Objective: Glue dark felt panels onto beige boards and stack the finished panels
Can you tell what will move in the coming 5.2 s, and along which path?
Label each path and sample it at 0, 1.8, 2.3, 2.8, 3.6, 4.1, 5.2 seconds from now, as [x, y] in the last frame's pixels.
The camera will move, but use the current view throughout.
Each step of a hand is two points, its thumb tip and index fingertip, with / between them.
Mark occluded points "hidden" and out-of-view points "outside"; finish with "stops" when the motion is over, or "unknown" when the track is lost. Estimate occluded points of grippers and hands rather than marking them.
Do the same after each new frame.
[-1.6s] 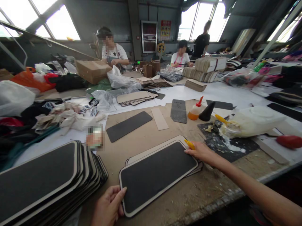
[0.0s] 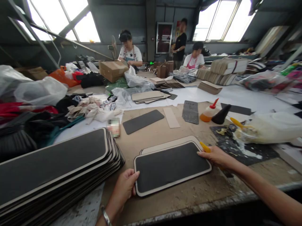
yellow-handled glue brush: [206, 149] [112, 138] [133, 138] [197, 142] [170, 150] [212, 144] [245, 126]
beige board faced with dark felt: [172, 167] [26, 164] [40, 167] stops
left hand: [143, 170]/[138, 179] outside outside unknown
right hand: [198, 154]/[203, 158] [78, 132]/[103, 131] [113, 127]/[119, 133] [184, 121]/[185, 132] [172, 144]/[173, 146] [207, 143]/[207, 144] [251, 128]/[252, 130]

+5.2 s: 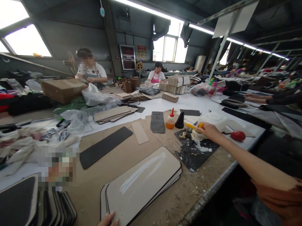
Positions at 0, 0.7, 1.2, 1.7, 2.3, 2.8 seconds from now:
yellow-handled glue brush: [193, 127] [168, 151] [131, 186] [130, 181] [175, 157] outside

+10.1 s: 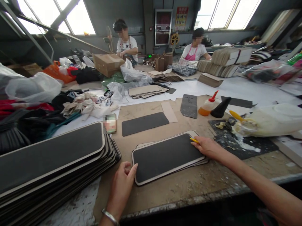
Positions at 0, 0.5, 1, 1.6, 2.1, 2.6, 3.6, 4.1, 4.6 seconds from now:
yellow-handled glue brush: [195, 141] [197, 142] [201, 139] [202, 141] [203, 142] [205, 142] [209, 146] [206, 146] [206, 145]
rounded beige board: [168, 156] [170, 156] [166, 158] [167, 157] [170, 155] [170, 156] [169, 163] [170, 161] [172, 161]
dark felt panel: [167, 157] [171, 156] [166, 158] [168, 157] [170, 156] [171, 156] [169, 163] [170, 161] [173, 160]
left hand: [137, 164]/[132, 165] [137, 163]/[133, 170] [139, 162]/[133, 171] [138, 161]/[132, 169] [136, 160]/[132, 167] [137, 161]/[132, 168] [140, 166]/[135, 172] stops
right hand: [193, 143]/[194, 145] [192, 144]/[192, 145] [195, 141]/[200, 146] unknown

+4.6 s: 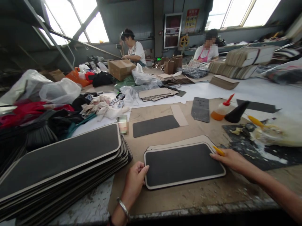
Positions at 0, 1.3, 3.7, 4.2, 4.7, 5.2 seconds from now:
yellow-handled glue brush: [220, 152] [169, 109] [272, 126] [273, 140] [229, 151] [199, 151]
rounded beige board: [184, 165] [103, 142] hidden [79, 149] stops
dark felt panel: [184, 165] [103, 142] hidden [79, 149] stops
left hand: [150, 166]/[145, 172] [2, 169]/[15, 172] unknown
right hand: [210, 154]/[214, 159] [144, 118]/[154, 124] [270, 128]/[269, 129] [280, 126]/[276, 138] [217, 147]/[216, 147] [197, 147]/[200, 148]

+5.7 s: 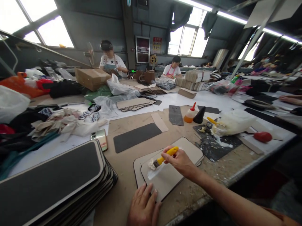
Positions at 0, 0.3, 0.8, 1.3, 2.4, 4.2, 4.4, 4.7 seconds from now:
yellow-handled glue brush: [163, 158] [194, 139] [169, 198] [210, 160] [160, 173] [168, 131] [185, 155] [213, 161]
dark felt panel: [137, 137] [137, 137] [137, 137] [137, 137] [137, 137] [136, 138] [148, 151] [165, 160]
left hand: [155, 202]/[156, 193] [155, 201]/[156, 191] [155, 203]/[153, 196] stops
right hand: [163, 151]/[165, 153] [192, 137]/[193, 139] [168, 196]/[164, 199] [209, 157]/[210, 159] [160, 169]/[160, 171] [161, 131]/[159, 135] [174, 152]/[171, 157] [201, 159]/[198, 160]

